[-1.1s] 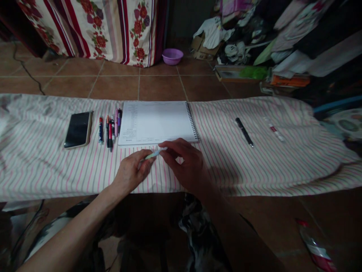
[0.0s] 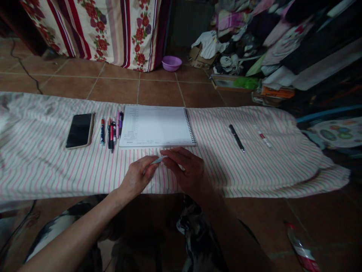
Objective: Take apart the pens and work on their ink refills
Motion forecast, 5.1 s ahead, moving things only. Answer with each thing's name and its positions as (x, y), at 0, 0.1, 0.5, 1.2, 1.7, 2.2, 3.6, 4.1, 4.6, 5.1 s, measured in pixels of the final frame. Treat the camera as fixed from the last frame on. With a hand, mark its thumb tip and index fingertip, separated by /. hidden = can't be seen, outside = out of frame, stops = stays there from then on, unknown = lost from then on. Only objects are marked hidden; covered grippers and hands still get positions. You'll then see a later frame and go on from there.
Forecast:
left hand: (157, 165)/(161, 161) (156, 165)/(161, 161) (155, 165)/(159, 162) (153, 165)/(158, 160) (154, 167)/(159, 161) (153, 166)/(158, 163) (152, 166)/(155, 168) (153, 169)/(157, 170) (152, 167)/(156, 167) (150, 168)/(155, 169)
right hand: (166, 160)/(159, 154) (166, 161)/(158, 154) (163, 161)/(156, 157) (163, 157)/(165, 161) (163, 155)/(172, 166) (177, 148)/(165, 153) (167, 154)/(160, 149) (163, 155)/(168, 163) (165, 155)/(163, 152) (162, 156)/(164, 161)

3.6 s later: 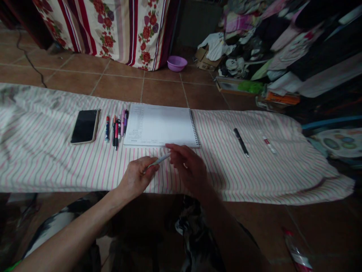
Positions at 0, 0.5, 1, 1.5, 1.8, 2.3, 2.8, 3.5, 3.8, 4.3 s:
right hand: (174, 155)/(167, 149) (169, 155)/(174, 164) (171, 156)/(169, 152) (168, 157)/(170, 161) (169, 156)/(166, 153) stops

